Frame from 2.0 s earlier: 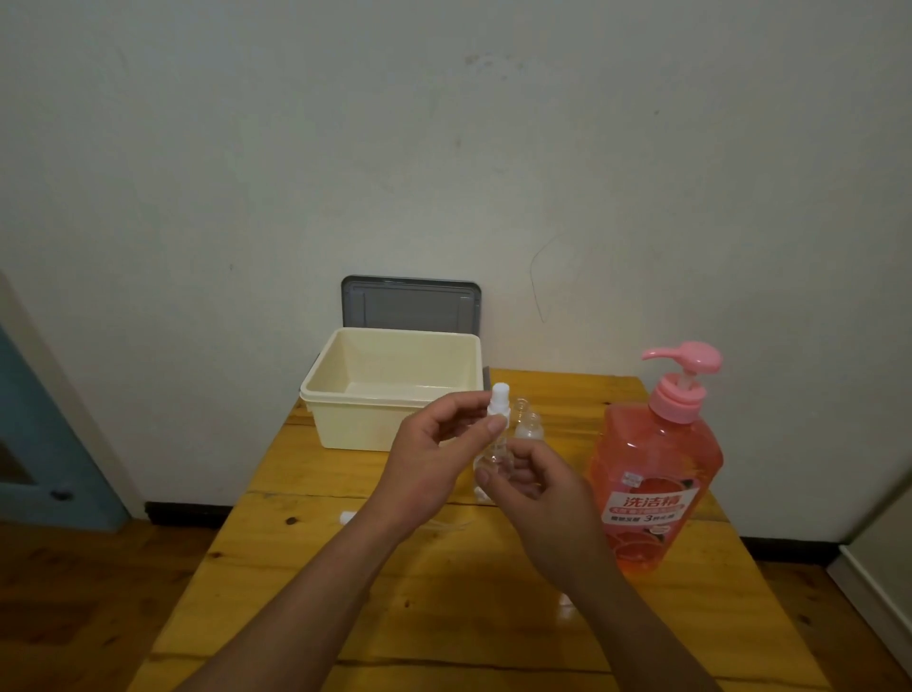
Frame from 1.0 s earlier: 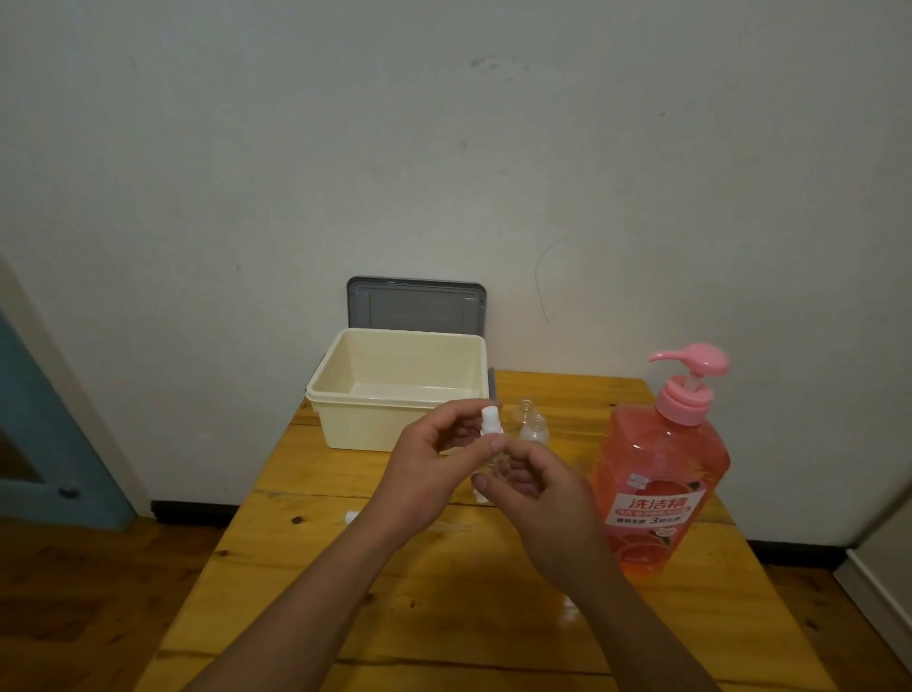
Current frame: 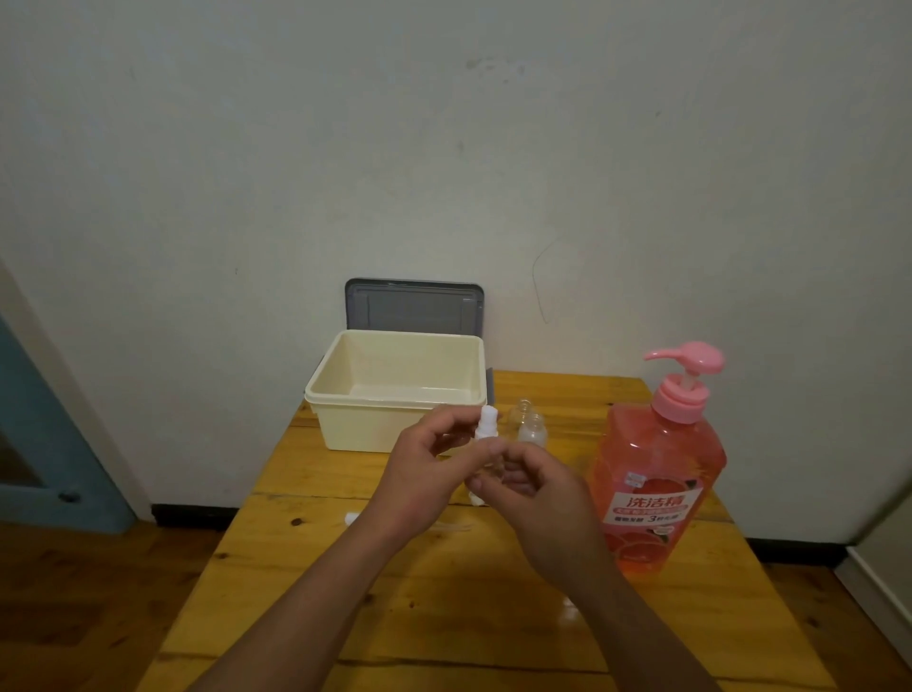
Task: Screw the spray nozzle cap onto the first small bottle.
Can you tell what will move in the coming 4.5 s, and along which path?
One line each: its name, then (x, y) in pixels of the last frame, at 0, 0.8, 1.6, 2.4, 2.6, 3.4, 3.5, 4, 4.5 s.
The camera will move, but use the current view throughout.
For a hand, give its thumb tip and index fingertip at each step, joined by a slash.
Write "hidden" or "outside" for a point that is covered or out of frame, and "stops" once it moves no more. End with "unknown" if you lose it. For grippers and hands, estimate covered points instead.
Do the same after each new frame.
small clear spray bottle: (484, 471) (478, 474) (481, 472) (479, 474) (481, 471) (459, 463) (447, 458) (425, 468) (425, 468)
white spray nozzle cap: (487, 424) (484, 427) (484, 427) (483, 427) (485, 426) (457, 424) (447, 422) (425, 434) (422, 433)
left hand: (497, 439)/(497, 412) (498, 447)/(494, 418) (507, 449)/(497, 417) (505, 445)/(496, 412) (489, 442)/(491, 409) (468, 438)/(461, 410) (456, 433)/(449, 407) (433, 441)/(428, 422) (431, 431)/(415, 408)
right hand: (470, 478)/(477, 449) (466, 478)/(473, 457) (468, 473)/(475, 454) (468, 472)/(474, 458) (466, 477)/(474, 449) (466, 484)/(489, 435) (472, 487)/(489, 445) (482, 478)/(483, 456) (484, 473)/(484, 452)

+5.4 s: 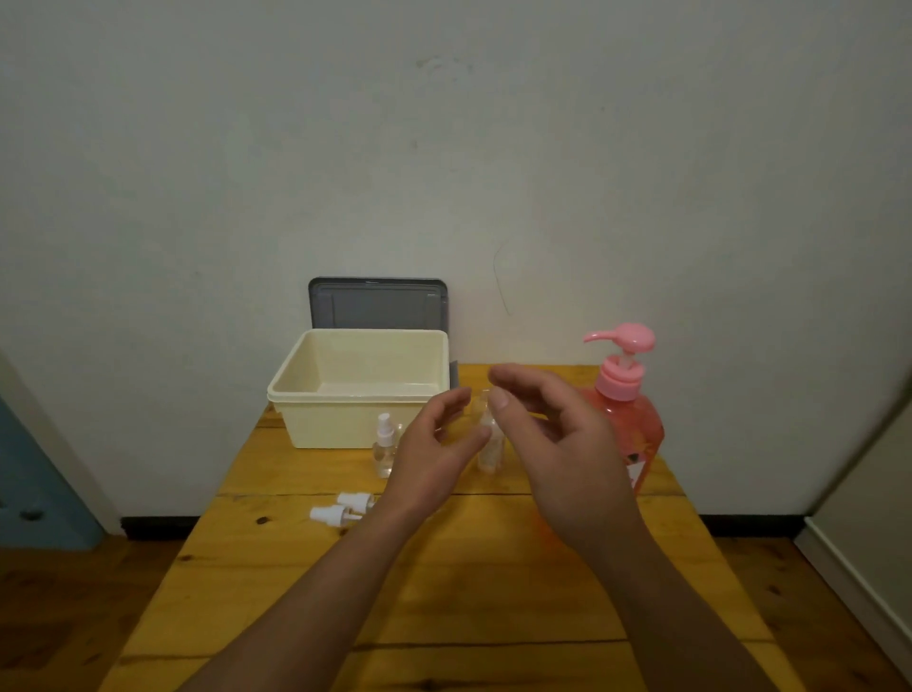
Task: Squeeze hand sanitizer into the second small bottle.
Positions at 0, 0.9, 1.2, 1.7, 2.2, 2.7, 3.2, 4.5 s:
small clear bottle with white label: (490, 442) (496, 427) (495, 427) (501, 414) (538, 385) (554, 376) stops
large pink pump bottle: (624, 447) (624, 447) (624, 447) (598, 452) stops
left hand: (488, 422)/(473, 388) (508, 436)/(488, 400) (506, 440)/(487, 406) (511, 418)/(497, 392) (550, 404)/(533, 365) (568, 389)/(552, 354) (566, 377)/(564, 337) (568, 401)/(559, 357)
right hand: (495, 394)/(488, 362) (669, 280)/(653, 264) (655, 298)/(618, 312) (645, 305)/(589, 339) (636, 308)/(588, 340) (630, 310)/(583, 342) (637, 302)/(576, 344) (626, 310)/(578, 362)

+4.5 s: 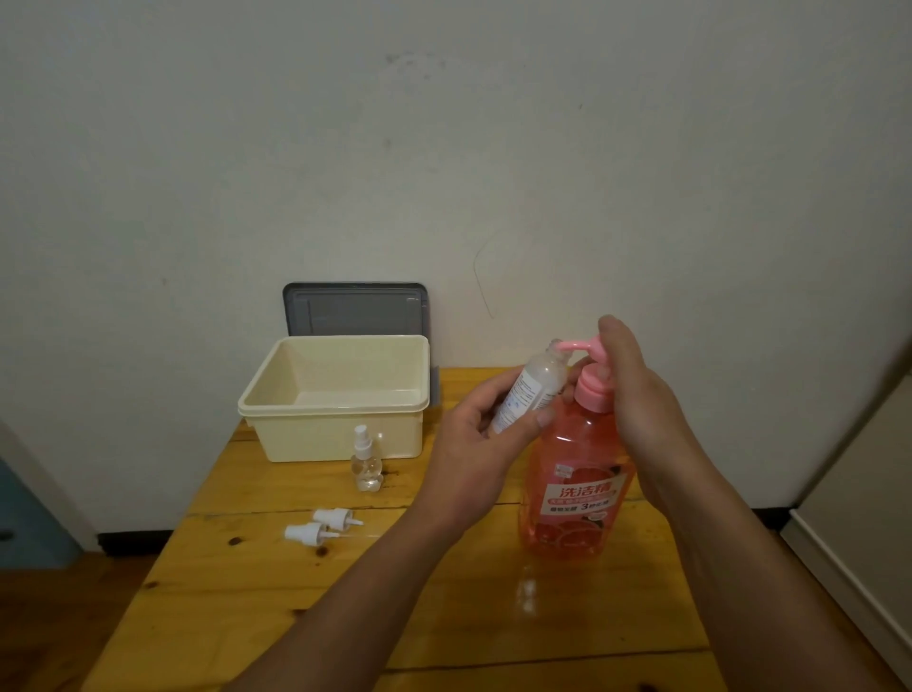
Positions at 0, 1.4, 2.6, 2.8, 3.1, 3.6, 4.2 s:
right hand: (606, 317)/(558, 372) (602, 329)/(556, 372) (596, 337)/(558, 374) (606, 320)/(559, 377) (593, 334)/(558, 378) stops

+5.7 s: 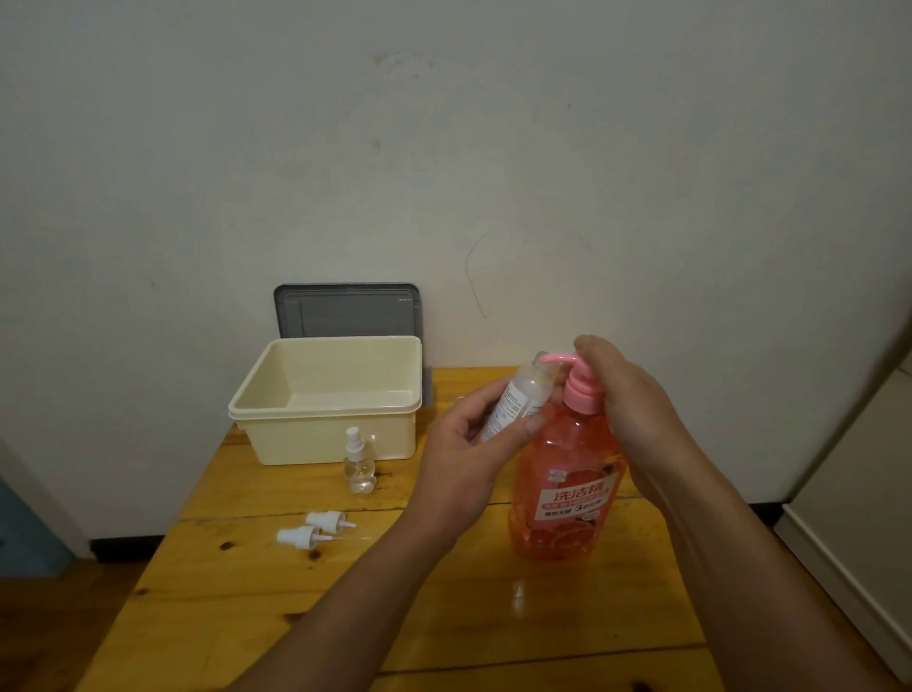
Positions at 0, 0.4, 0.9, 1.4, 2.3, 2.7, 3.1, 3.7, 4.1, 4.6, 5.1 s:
right hand: (574, 335)/(543, 374) (576, 337)/(541, 377) (578, 328)/(539, 383) (580, 323)/(536, 376) (571, 339)/(546, 377) (579, 322)/(537, 383) (577, 326)/(537, 379) (578, 329)/(539, 384) (573, 338)/(543, 379) (597, 311)/(534, 368) (587, 315)/(531, 364)

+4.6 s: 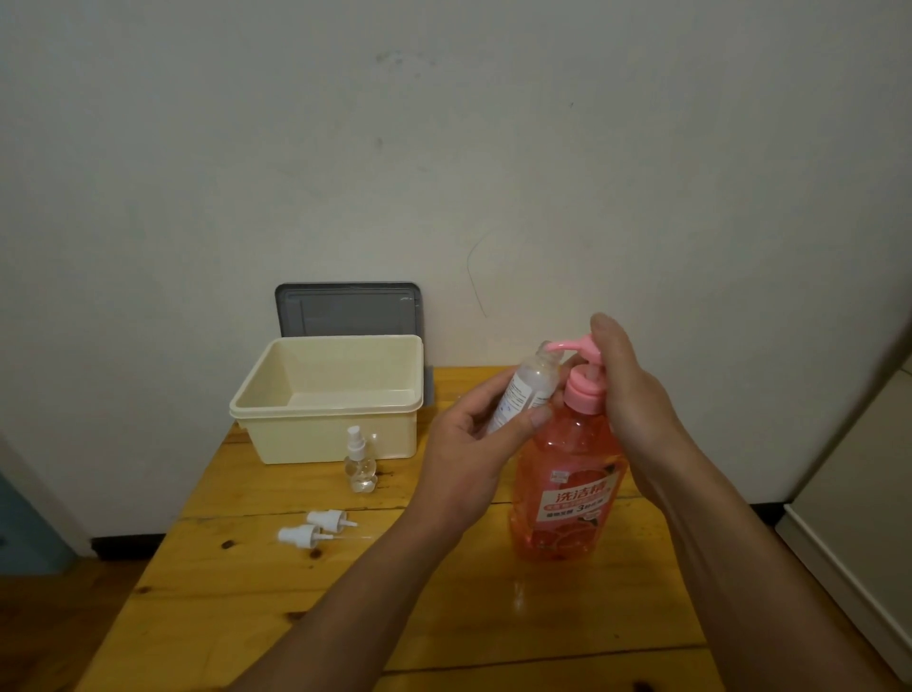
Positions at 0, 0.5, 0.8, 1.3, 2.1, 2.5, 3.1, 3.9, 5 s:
right hand: (599, 310)/(536, 368) (589, 314)/(533, 364) (580, 337)/(553, 379) (578, 335)/(543, 376) (583, 324)/(536, 376) (579, 336)/(543, 381) (578, 338)/(544, 379) (584, 320)/(535, 376) (578, 327)/(532, 380)

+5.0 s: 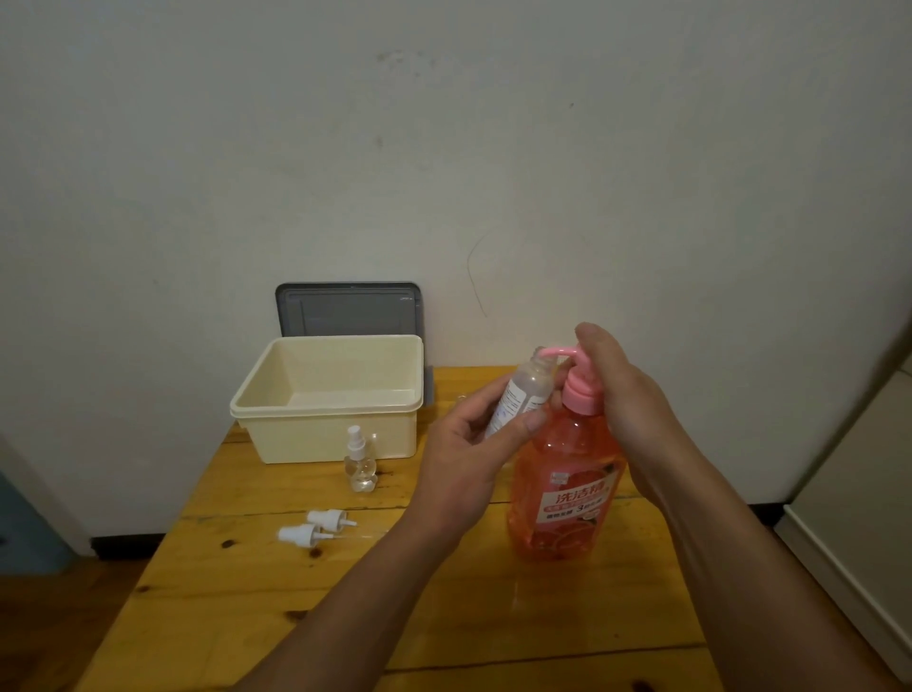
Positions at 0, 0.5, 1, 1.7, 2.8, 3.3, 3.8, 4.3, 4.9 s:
right hand: (578, 326)/(532, 379) (577, 336)/(538, 381) (580, 333)/(544, 387) (582, 334)/(544, 383) (582, 329)/(540, 377) (583, 324)/(536, 374) (583, 320)/(533, 377) (586, 317)/(536, 380) (596, 307)/(547, 379)

